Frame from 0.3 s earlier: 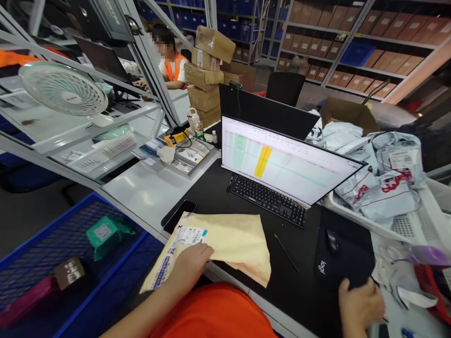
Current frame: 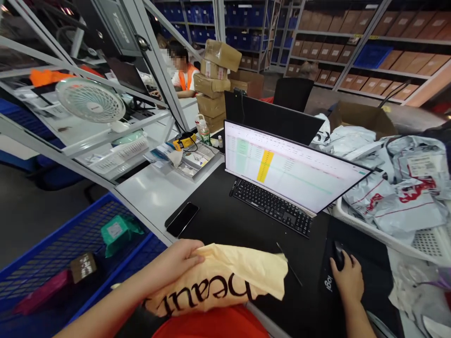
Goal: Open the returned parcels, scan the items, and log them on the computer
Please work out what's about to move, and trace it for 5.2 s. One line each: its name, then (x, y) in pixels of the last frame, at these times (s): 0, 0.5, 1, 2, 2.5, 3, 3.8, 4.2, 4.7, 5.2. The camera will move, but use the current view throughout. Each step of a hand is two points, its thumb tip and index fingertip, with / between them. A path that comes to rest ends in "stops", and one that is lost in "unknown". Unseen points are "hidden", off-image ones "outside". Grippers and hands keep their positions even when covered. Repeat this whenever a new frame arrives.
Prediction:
yellow mailer bag with black lettering: (218, 279) (221, 254) (222, 253) (225, 251) (216, 253) (208, 253) stops
slim black utility knife: (290, 265) (290, 265) (290, 265) (289, 261) (237, 258) (289, 241) (291, 271) stops
left hand: (204, 256)/(199, 263) (209, 242)/(208, 233) (207, 242)/(208, 238) (188, 253)/(187, 252) (182, 263)/(184, 270) (167, 275)/(173, 280) (199, 235)/(199, 239) (195, 237)/(195, 240) stops
right hand: (333, 257)/(344, 251) (334, 250)/(341, 245) (335, 251)/(342, 245) (292, 271)/(293, 266) (245, 264)/(246, 248) (291, 249)/(290, 239) (208, 255)/(207, 241) (206, 254)/(207, 233) (193, 255)/(201, 248) (202, 252)/(199, 243)

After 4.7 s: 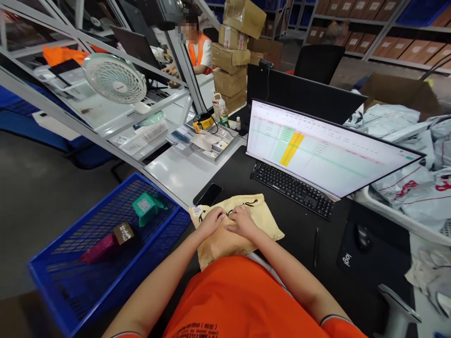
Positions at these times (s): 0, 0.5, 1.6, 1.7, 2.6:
yellow mailer bag with black lettering: (235, 229) (237, 228) (235, 229) (235, 230) (250, 230)
left hand: (223, 215)/(223, 218) (223, 215)/(223, 218) (223, 215)/(226, 211) (222, 214)/(225, 210) (226, 190)/(228, 186)
right hand: (225, 228)/(230, 223) (232, 226)/(228, 219) (229, 233)/(233, 229) (228, 234)/(233, 229) (251, 268)/(252, 270)

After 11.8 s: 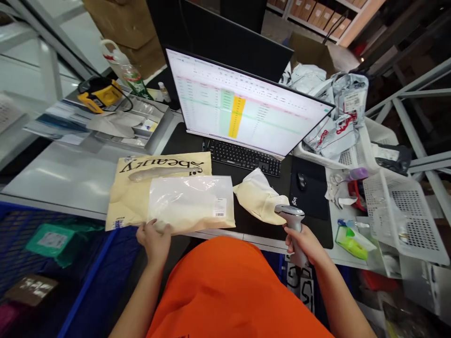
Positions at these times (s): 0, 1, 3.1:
grey handheld barcode scanner: (293, 228) (319, 222) hidden
flat translucent pouch with cream garment: (192, 203) (192, 207) (193, 214)
crumpled translucent pouch with cream garment: (259, 199) (259, 199) (204, 247)
left hand: (167, 223)/(156, 219) (155, 219)/(149, 213) (170, 236)/(170, 234)
right hand: (282, 227)/(283, 228) (311, 216)/(311, 219) (228, 216)/(217, 220)

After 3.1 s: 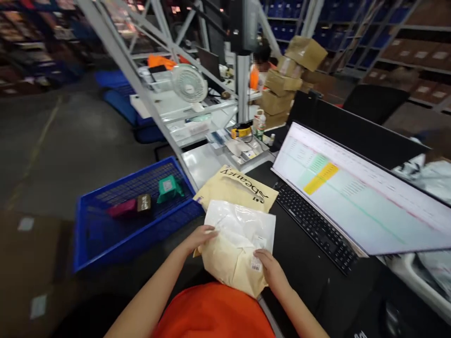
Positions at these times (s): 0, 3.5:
left hand: (218, 231)/(217, 231) outside
right hand: (264, 259)/(253, 253) outside

